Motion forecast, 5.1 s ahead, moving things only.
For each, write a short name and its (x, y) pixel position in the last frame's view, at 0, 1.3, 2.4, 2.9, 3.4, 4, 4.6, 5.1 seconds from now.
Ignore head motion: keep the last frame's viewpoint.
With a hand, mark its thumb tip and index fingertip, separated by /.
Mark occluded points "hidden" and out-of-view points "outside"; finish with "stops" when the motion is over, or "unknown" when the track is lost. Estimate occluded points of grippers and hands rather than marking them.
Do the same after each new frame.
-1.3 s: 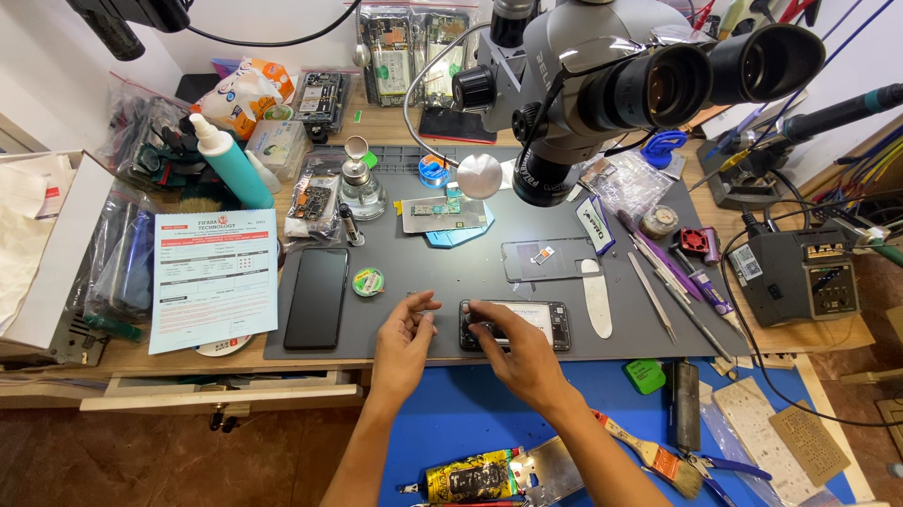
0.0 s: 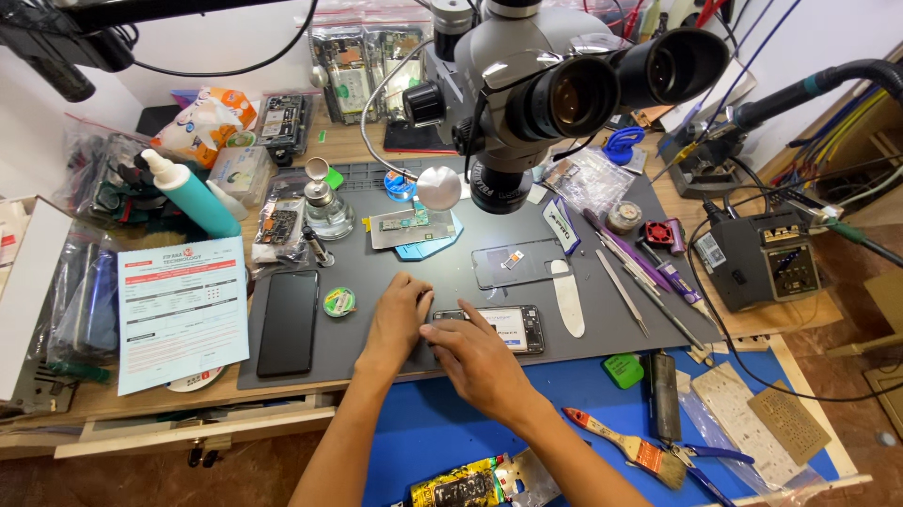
small gray precision screwdriver: hidden (494, 290) (614, 279) (587, 288) (579, 287) stops
left hand: (429, 295)/(429, 292) (444, 305)/(437, 296) (442, 315)/(438, 296) (465, 363)/(460, 298) (465, 363)/(444, 286) (466, 364)/(438, 291) (466, 362)/(438, 280) (466, 368)/(429, 282)
right hand: (442, 345)/(425, 331) (498, 302)/(540, 270) (615, 287)/(660, 265) (585, 298)/(620, 273) (578, 297)/(614, 278) (577, 295)/(615, 277) (579, 295)/(617, 278) (577, 295)/(613, 271)

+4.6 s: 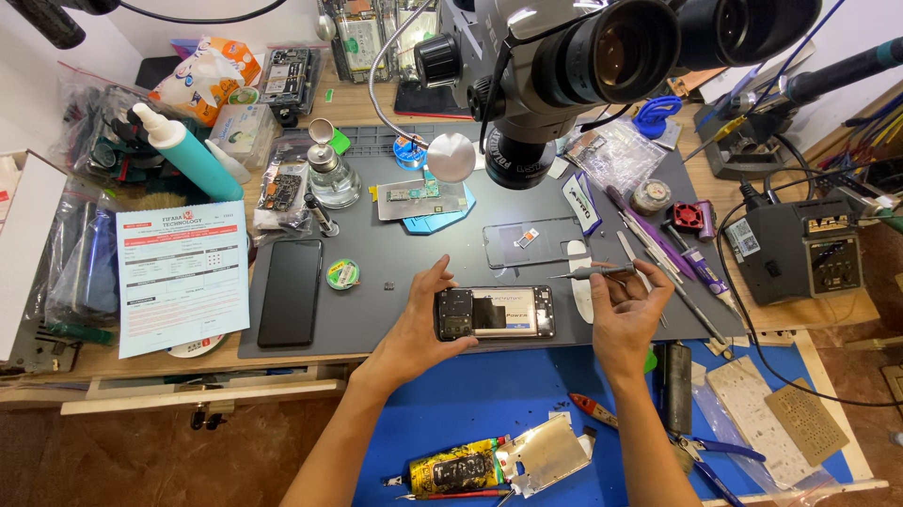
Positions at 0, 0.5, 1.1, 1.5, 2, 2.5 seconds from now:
small gray precision screwdriver: (595, 272) (594, 271) (588, 289) (584, 290) (593, 293) (593, 293)
left hand: (472, 342)/(446, 257) (472, 349)/(437, 258) (472, 349)/(464, 284) (464, 338)/(467, 324) (454, 331)/(456, 329) (458, 335)/(460, 327)
right hand: (596, 280)/(639, 264) (594, 279)/(636, 256) (587, 297)/(591, 284) (576, 296)/(580, 282) (521, 318)/(520, 304) (519, 324)/(518, 311)

